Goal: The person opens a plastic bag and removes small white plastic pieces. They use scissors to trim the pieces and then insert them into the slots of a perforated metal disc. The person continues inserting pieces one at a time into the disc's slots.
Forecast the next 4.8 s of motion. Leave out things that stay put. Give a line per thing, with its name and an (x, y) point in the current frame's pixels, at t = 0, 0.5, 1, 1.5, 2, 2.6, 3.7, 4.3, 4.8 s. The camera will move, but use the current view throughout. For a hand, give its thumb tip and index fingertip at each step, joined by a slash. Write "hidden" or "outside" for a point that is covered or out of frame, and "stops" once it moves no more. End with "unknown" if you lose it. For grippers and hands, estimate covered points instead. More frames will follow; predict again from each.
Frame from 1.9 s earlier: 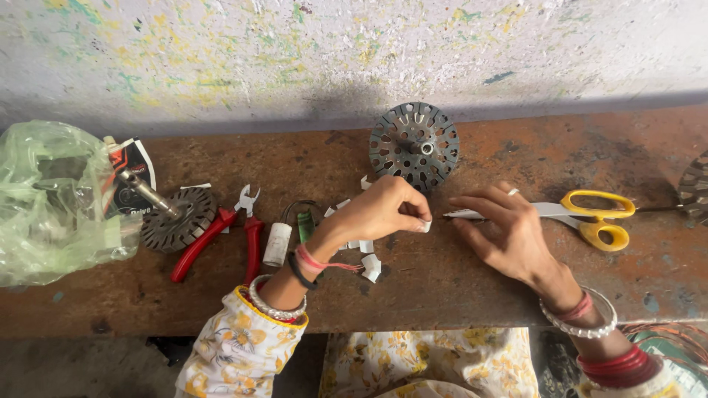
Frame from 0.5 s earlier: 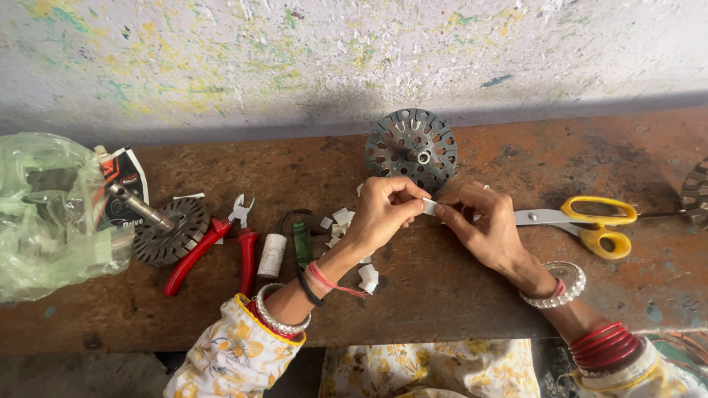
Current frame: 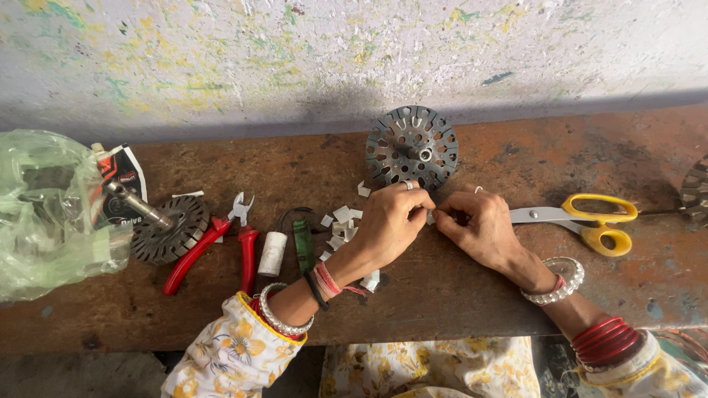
yellow-handled scissors: (562, 217) (562, 217) (562, 217) (562, 217) (562, 217) (556, 219) (539, 193) stops
left hand: (425, 207)/(427, 204) (420, 213)/(424, 207) (424, 214)/(424, 202) (418, 217)/(412, 214) (418, 215)/(410, 217) (418, 218)/(400, 217) stops
right hand: (441, 215)/(441, 211) (436, 224)/(442, 222) (436, 226)/(433, 214) (436, 226)/(437, 219) (463, 225)/(470, 212) (453, 223)/(455, 210) (436, 222)/(437, 213) (431, 210)/(431, 204) (433, 211)/(433, 205)

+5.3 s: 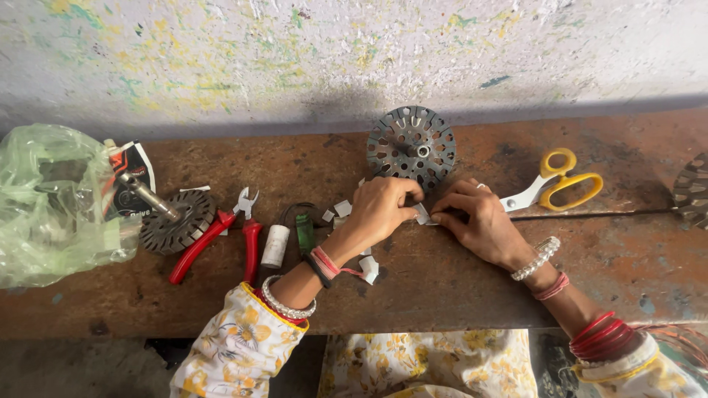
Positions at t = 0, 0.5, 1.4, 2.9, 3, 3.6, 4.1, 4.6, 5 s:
yellow-handled scissors: (533, 192) (531, 193) (536, 194) (540, 198) (539, 198) (540, 199) (545, 204) (550, 218) (551, 217)
small white plastic piece: (423, 214) (422, 209) (424, 219) (429, 218) (429, 220) (429, 220) (434, 218) (432, 215) (439, 206)
left hand: (416, 215)/(415, 200) (424, 216)/(409, 207) (417, 225)/(422, 210) (427, 228)/(417, 219) (427, 228)/(420, 218) (426, 228)/(418, 219) (420, 220)/(418, 220) (423, 223)/(421, 212) (431, 216)/(427, 197)
right hand: (437, 219)/(438, 210) (451, 226)/(447, 214) (449, 215)/(450, 203) (447, 231)/(441, 225) (442, 236)/(441, 224) (447, 223)/(448, 215) (448, 210)/(448, 207) (433, 227)/(438, 203) (446, 209)/(444, 196)

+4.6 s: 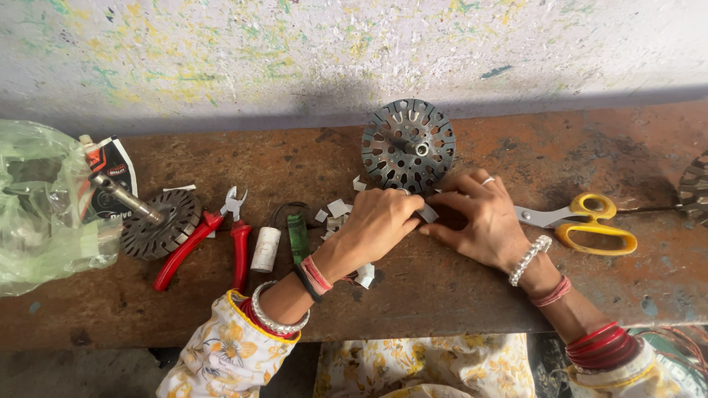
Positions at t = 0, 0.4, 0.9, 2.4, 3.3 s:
left hand: (419, 221)/(417, 210) (427, 215)/(424, 195) (421, 202)/(421, 205) (434, 214)/(433, 192) (430, 211)/(433, 197)
right hand: (429, 226)/(435, 201) (444, 207)/(441, 193) (439, 220)/(432, 206) stops

